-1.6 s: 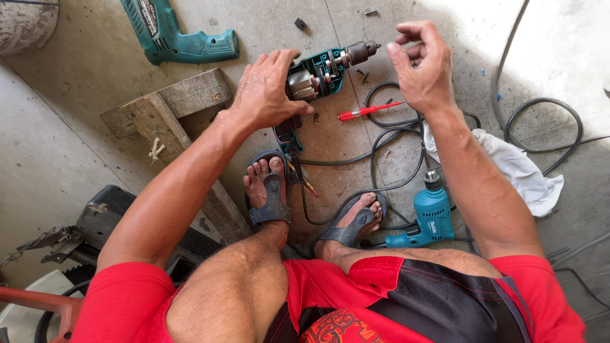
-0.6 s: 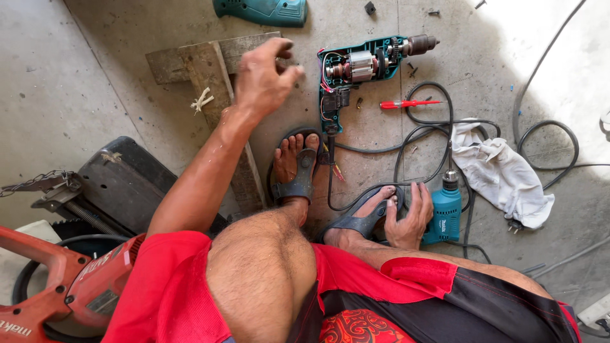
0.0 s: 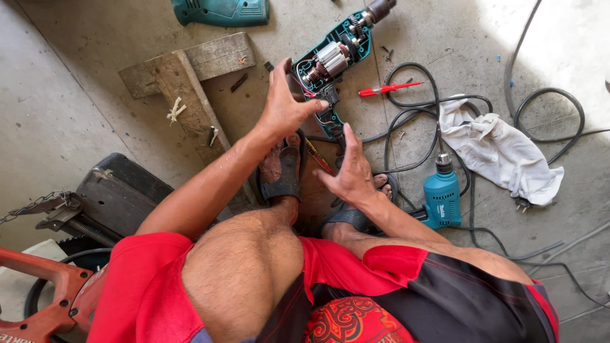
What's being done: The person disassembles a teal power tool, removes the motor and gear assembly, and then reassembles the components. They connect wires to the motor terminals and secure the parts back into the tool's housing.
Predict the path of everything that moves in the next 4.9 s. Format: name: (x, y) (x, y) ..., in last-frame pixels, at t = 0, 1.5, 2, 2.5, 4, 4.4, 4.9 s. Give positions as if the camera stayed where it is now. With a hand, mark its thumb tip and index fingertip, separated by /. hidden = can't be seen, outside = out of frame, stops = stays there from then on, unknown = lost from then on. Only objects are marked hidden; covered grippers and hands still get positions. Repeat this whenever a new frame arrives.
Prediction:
small black brush holder: hidden hidden (334, 40) (337, 71) (329, 88) (332, 91) (336, 90)
left hand: (327, 108)/(287, 64) (310, 112)/(308, 113) (304, 100)/(303, 102) (310, 96)/(310, 95) (319, 109)/(321, 107) stops
right hand: (320, 175)/(350, 133) (348, 32)/(344, 34) (332, 54)/(325, 36) (338, 77)/(340, 69) (334, 95)/(329, 87) (335, 95)/(328, 87) (341, 95)/(331, 87)

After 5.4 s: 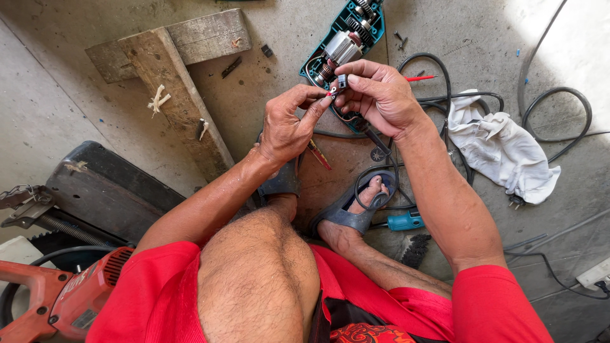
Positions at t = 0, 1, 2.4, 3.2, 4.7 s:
small black brush holder: (342, 81) (337, 87) (323, 84) (300, 87) (298, 54)
left hand: (329, 104)/(331, 101) (332, 104)/(332, 104) (321, 99)/(322, 102) (300, 100)/(303, 98) (297, 68)/(296, 71)
right hand: (349, 85)/(338, 78) (342, 89)/(331, 83) (333, 89)/(324, 84) (491, 48)/(487, 35) (352, 106)/(351, 92)

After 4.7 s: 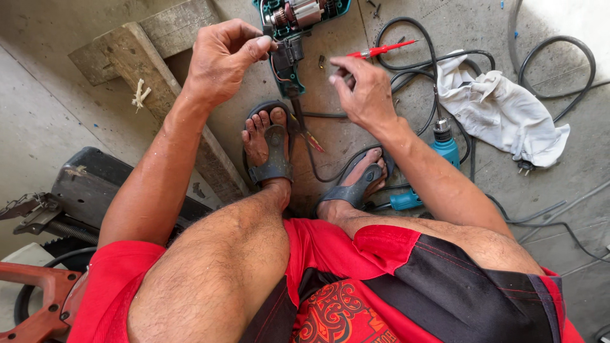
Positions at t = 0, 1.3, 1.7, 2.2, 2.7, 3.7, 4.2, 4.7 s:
small black brush holder: (268, 31) (294, 72) (296, 70) (300, 69) (303, 73) stops
small carbon brush with spring: (322, 62) (302, 68) (302, 63) (306, 62) (307, 69) (309, 71) hidden hidden
left hand: (270, 46)/(270, 50) (297, 83)/(289, 78) (297, 82)/(290, 80) (300, 82)/(292, 85) (298, 87)/(295, 85) (301, 85)/(293, 81) (304, 85)/(289, 77) (297, 78)/(290, 80)
right hand: (333, 82)/(330, 67) (307, 71)/(311, 61) (310, 70)/(310, 64) (308, 67)/(307, 57) (311, 73)/(308, 71) (312, 73)/(312, 72) (317, 75)/(309, 72) (317, 82)/(314, 70)

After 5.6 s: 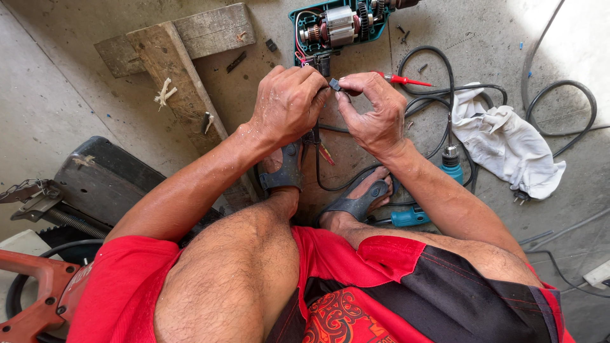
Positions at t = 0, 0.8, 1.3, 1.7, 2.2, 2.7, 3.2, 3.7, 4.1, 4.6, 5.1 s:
small black brush holder: (335, 85) (330, 89) (331, 88) (331, 86) (332, 84) (339, 73) (343, 71) stops
left hand: (330, 93)/(320, 95) (327, 95)/(325, 97) (329, 95)/(322, 100) (327, 96)/(319, 103) (326, 98)/(314, 101) (329, 90)/(326, 88) (333, 80)/(326, 75) (330, 81)/(335, 76) (336, 87)/(337, 78) (335, 83)/(334, 79) (337, 82)/(333, 81)
right hand: (343, 94)/(341, 91) (336, 104)/(341, 101) (345, 100)/(353, 93) (338, 100)/(347, 98) (338, 96)/(359, 81) (347, 80)/(360, 68) (350, 73)/(359, 63) (349, 67)/(361, 58) (351, 66)/(358, 59) (348, 72)/(354, 63) (348, 71)/(353, 63)

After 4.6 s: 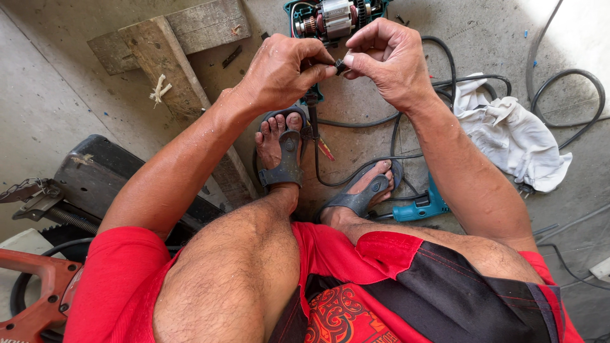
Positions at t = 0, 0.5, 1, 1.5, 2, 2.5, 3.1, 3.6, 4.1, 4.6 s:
small black brush holder: (340, 67) (342, 66) (341, 69) (338, 64) (338, 68) (348, 51) hidden hidden hidden hidden
left hand: (333, 76)/(331, 72) (335, 74)/(330, 73) (334, 74)/(329, 75) (333, 74)/(327, 77) (327, 71)/(328, 69) (288, 86)/(288, 64) (276, 55)/(286, 29) (288, 23)/(293, 27) (295, 23)/(296, 22) (298, 18)/(311, 6)
right hand: (346, 64)/(351, 54) (345, 63)/(350, 54) (345, 66)/(348, 55) (339, 74)/(342, 63) (337, 81)/(345, 51) (343, 64)/(356, 36) (313, 26)/outside (300, 18)/(296, 3) (303, 40)/(296, 24) (306, 22)/outside

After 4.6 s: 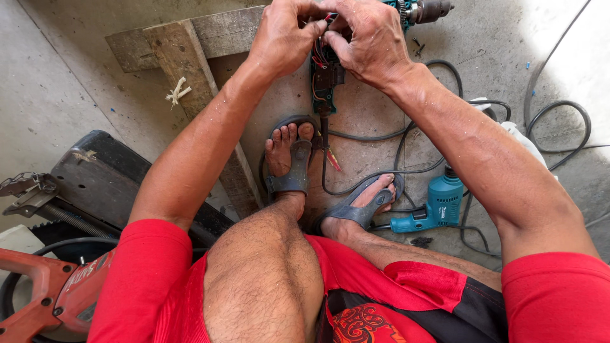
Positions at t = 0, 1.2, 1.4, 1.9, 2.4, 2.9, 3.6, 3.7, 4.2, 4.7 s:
left hand: (322, 33)/(336, 22) (320, 42)/(319, 37) (319, 40)/(316, 40) (326, 48)/(329, 45) (323, 60)/(326, 51) (315, 55)/(312, 55) (309, 54)/(314, 46) (310, 55)/(313, 49) (313, 51)/(313, 45) (317, 42)/(312, 45)
right hand: (332, 38)/(316, 11) (325, 14)/(336, 28) (325, 14)/(343, 31) (331, 26)/(335, 30) (344, 30)/(344, 39) (324, 27)/(326, 33) (325, 18)/(335, 29) (324, 17)/(332, 24) (325, 20)/(332, 12) (336, 33)/(345, 29)

